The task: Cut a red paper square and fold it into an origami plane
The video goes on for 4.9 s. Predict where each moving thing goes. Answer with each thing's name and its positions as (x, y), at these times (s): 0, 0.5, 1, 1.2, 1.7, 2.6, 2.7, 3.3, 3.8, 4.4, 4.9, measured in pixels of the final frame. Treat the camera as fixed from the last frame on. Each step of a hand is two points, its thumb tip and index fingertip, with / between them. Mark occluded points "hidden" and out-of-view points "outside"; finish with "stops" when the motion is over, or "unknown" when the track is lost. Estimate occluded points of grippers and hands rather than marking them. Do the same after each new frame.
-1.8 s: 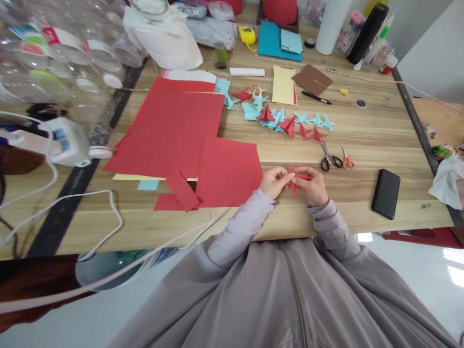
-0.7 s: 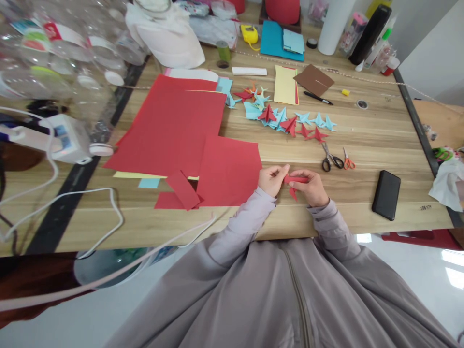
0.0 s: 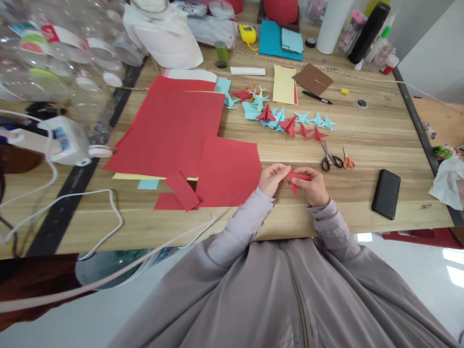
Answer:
red folded paper plane: (296, 178) (296, 178) (298, 177) (296, 177) (297, 177) (296, 178) (295, 175) (293, 167) (290, 169) (285, 162) (283, 162)
left hand: (291, 167)/(289, 173) (296, 171)/(286, 181) (299, 174)/(290, 179) (298, 173)/(288, 179) (297, 176)/(290, 180) (293, 175)/(290, 178) (292, 172)/(288, 175) (295, 172)/(291, 174) (295, 174)/(288, 168) (294, 169)/(286, 165) (292, 169)/(288, 165)
right hand: (290, 179)/(294, 173) (290, 180)/(293, 172) (292, 179)/(296, 171) (291, 179)/(294, 171) (291, 180)/(294, 171) (296, 178)/(297, 168) (296, 175)/(298, 165) (297, 172)/(297, 168) (290, 177)/(292, 176) (288, 172)/(290, 167) (288, 170)/(290, 167)

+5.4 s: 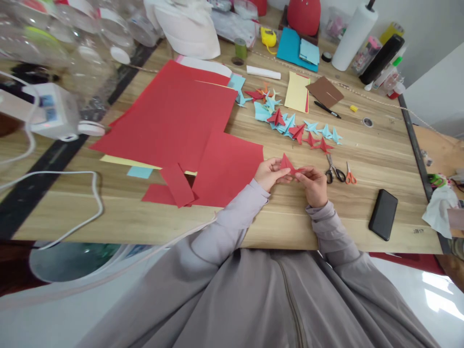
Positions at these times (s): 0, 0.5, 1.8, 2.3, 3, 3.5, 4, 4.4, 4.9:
red folded paper plane: (287, 165) (287, 164) (292, 174) (293, 176) (292, 176) (291, 176) (291, 174) (291, 173) (296, 171)
left hand: (294, 169)/(288, 163) (293, 168)/(282, 145) (294, 174)/(293, 168) (293, 172)/(294, 165) (293, 172)/(295, 165) (294, 172)/(294, 165) (294, 174)/(293, 166) (294, 175)/(293, 167) (294, 176)/(297, 172)
right hand: (295, 175)/(299, 171) (297, 173)/(299, 171) (297, 177)/(297, 174) (299, 176)/(298, 174) (299, 175)/(298, 175) (294, 181)/(297, 169) (294, 180)/(292, 177) (294, 181)/(292, 178) (299, 177)/(299, 175)

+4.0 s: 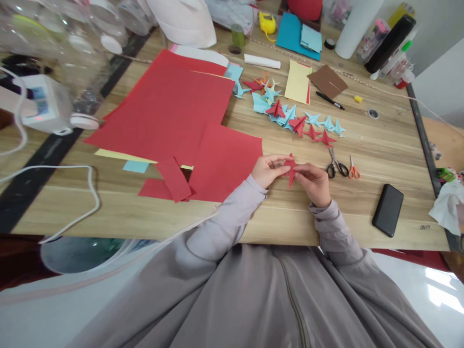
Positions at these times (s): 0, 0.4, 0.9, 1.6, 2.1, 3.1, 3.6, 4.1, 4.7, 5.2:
left hand: (294, 168)/(293, 160) (295, 169)/(293, 161) (294, 169)/(298, 166) (294, 172)/(295, 167) (294, 173)/(295, 169) (298, 178)/(288, 164) (299, 179)/(288, 164) (298, 175)/(288, 164) (296, 171)/(286, 164) (299, 173)/(287, 166)

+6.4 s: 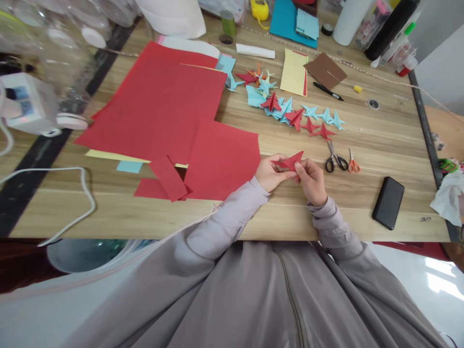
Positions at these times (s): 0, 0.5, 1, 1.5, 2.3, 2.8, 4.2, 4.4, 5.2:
left hand: (301, 176)/(293, 162) (298, 174)/(295, 161) (297, 170)/(292, 159) (296, 165)/(290, 161) (294, 161)/(290, 163) (298, 169)/(293, 165) (292, 164)/(290, 162) (294, 164)/(292, 161) (294, 168)/(290, 159)
right hand: (296, 163)/(299, 173) (300, 161)/(301, 171) (299, 161)/(298, 169) (302, 160)/(296, 166) (294, 166)/(294, 165) (297, 162)/(295, 169) (292, 167)/(293, 166) (292, 167)/(293, 167) (294, 163)/(293, 173)

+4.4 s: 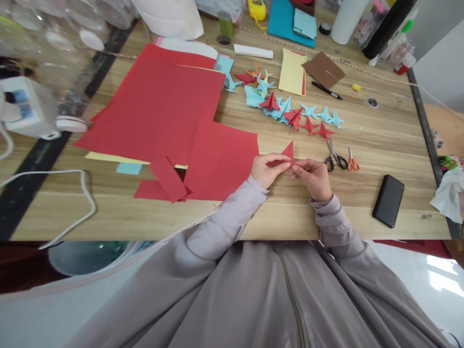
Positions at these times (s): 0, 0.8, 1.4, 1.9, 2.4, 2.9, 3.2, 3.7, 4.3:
red folded paper plane: (289, 156) (285, 157) (291, 160) (299, 159) (297, 162) stops
left hand: (293, 163)/(291, 160) (293, 167)/(289, 158) (299, 174)/(296, 160) (297, 171)/(293, 159) (297, 173)/(293, 162) (295, 166)/(295, 161) (294, 170)/(296, 161) (292, 171)/(299, 170) (293, 171)/(297, 170)
right hand: (291, 166)/(293, 166) (293, 162)/(292, 173) (291, 166)/(294, 169) (297, 161)/(298, 165) (296, 163)/(295, 171) (297, 162)/(295, 170) (299, 160)/(298, 169) (296, 161)/(299, 173) (296, 162)/(298, 169)

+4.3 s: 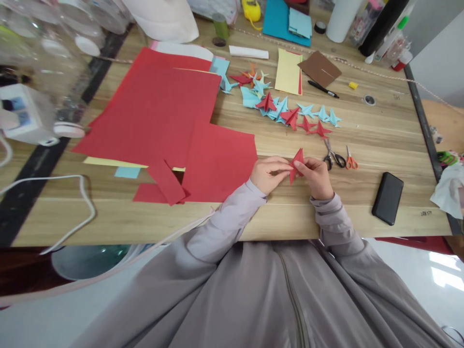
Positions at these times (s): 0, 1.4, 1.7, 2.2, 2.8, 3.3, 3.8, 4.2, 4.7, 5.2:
left hand: (291, 171)/(294, 170) (294, 168)/(279, 166) (292, 164)/(279, 163) (293, 168)/(286, 163) (290, 166)/(288, 161) (291, 164)/(287, 159) (294, 171)/(288, 161) (292, 173)/(289, 160) (294, 169)/(290, 161) (286, 156)/(289, 156)
right hand: (294, 162)/(296, 169) (288, 169)/(290, 170) (288, 168)/(291, 170) (295, 161)/(293, 170) (287, 171)/(288, 173) (290, 166)/(288, 172) (290, 166)/(290, 172) (291, 165)/(291, 173) (293, 164)/(293, 171) (296, 160)/(296, 168)

